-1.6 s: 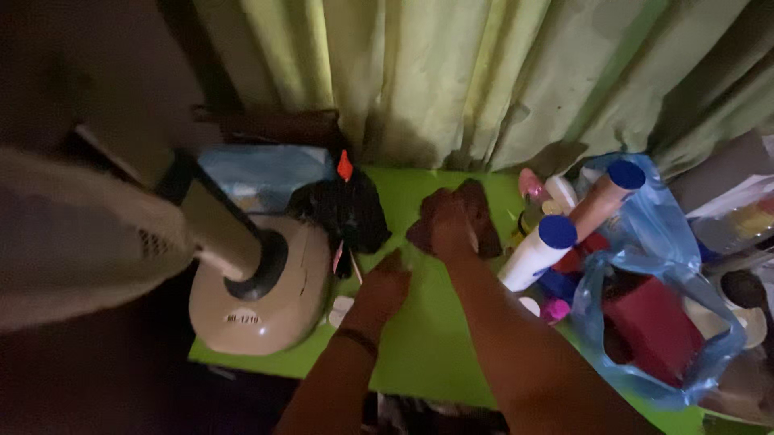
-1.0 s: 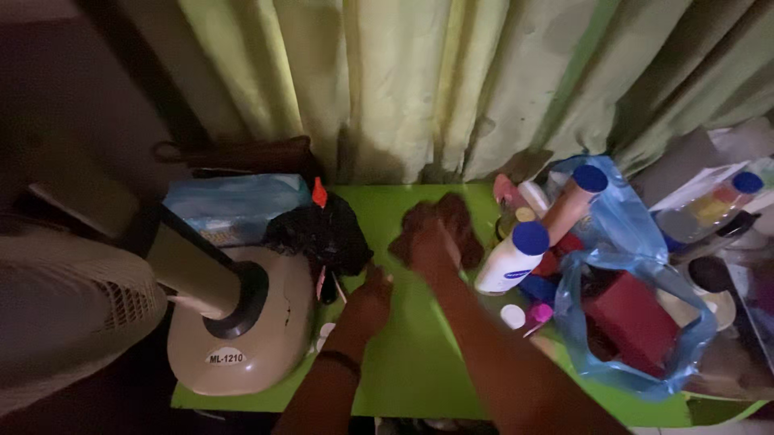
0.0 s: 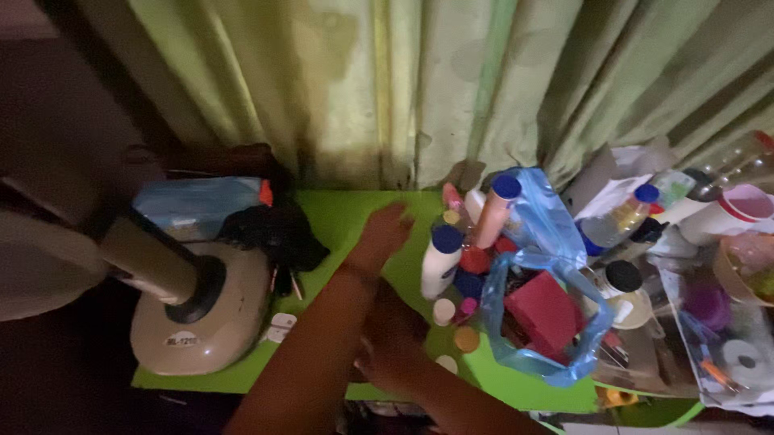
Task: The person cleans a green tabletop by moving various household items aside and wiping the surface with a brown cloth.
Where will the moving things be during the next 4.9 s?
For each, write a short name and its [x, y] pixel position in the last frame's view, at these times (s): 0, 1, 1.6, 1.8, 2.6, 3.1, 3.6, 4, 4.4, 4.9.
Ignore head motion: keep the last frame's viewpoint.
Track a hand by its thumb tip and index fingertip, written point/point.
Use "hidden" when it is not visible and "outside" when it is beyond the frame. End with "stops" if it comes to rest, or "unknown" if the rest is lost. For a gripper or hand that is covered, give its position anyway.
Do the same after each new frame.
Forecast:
brown cloth: [394, 324] [379, 336] [375, 356] [399, 300] [463, 379] [511, 213] [432, 327] [510, 185] outside [574, 391]
white Nivea lotion bottle: [440, 261] [388, 250] [310, 263] [302, 272] [364, 262] [460, 269] [338, 218] [396, 264] [372, 397] [410, 316]
left hand: [412, 219]/[404, 202] [395, 272]/[406, 245] [317, 240]/[313, 234] [299, 239]/[305, 233] [311, 193]/[334, 186] [401, 153]/[437, 149] [314, 145]/[308, 145] [442, 244]/[408, 161] [426, 406]/[415, 176] [460, 301]/[434, 199]
right hand: [354, 346]/[351, 308] [377, 240]/[389, 196] [376, 345]/[377, 326] [425, 274]/[421, 264] [453, 336]/[458, 288] [469, 166]/[437, 159] [442, 282]/[434, 229] [481, 139]/[451, 127] [457, 243]/[412, 107] [503, 210]/[473, 123]

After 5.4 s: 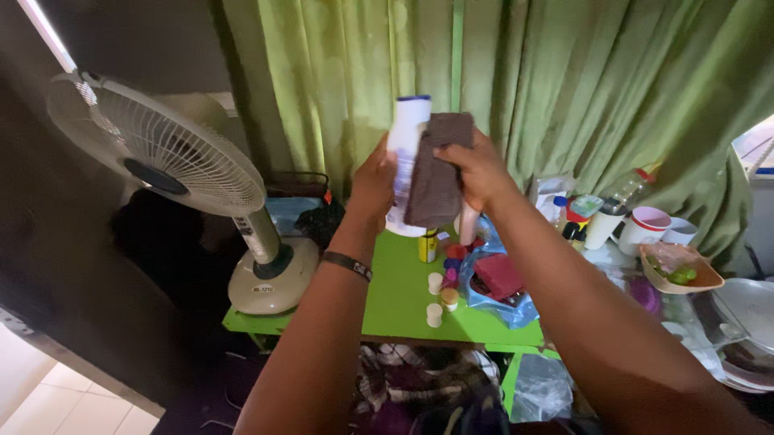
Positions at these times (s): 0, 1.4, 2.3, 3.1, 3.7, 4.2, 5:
brown cloth: [438, 170] [389, 237] [394, 285] [401, 294] [405, 292] [403, 295] [390, 270]
white Nivea lotion bottle: [408, 166] [365, 180] [348, 185] [397, 206] [401, 205] [400, 209] [398, 195]
left hand: [394, 155]/[396, 136] [339, 160]/[362, 161] [352, 180]/[348, 180] [399, 212]/[390, 203] [408, 217]/[398, 207] [406, 213]/[392, 205] [487, 226]/[486, 200]
right hand: [439, 149]/[436, 127] [388, 238]/[396, 186] [388, 284]/[391, 256] [388, 308]/[391, 280] stops

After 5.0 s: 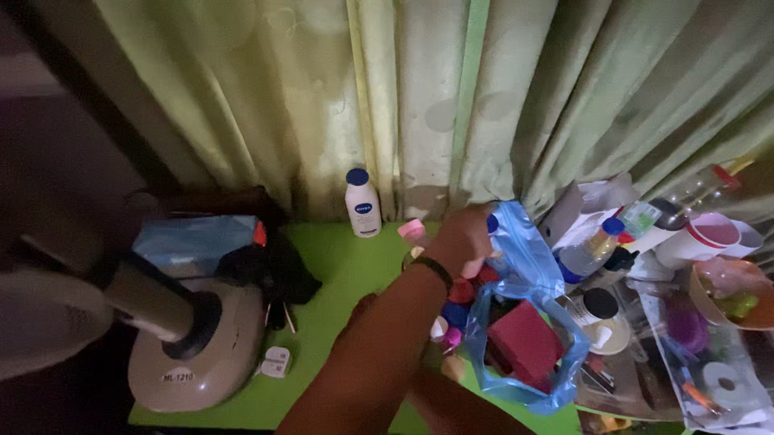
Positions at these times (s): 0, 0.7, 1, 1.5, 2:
brown cloth: [360, 314] [371, 350] [352, 290] [384, 365] [407, 361]
pink Nivea lotion bottle: [480, 248] [321, 244] [326, 303] [326, 351] [366, 316]
left hand: [495, 244]/[492, 202] [323, 207]/[288, 189] [319, 228]/[268, 222] [303, 255]/[301, 240] [375, 308]/[384, 267]
right hand: [364, 368]/[358, 335] [384, 347]/[380, 316] [346, 326]/[361, 244] [364, 397]/[375, 300] [411, 373]/[378, 333]

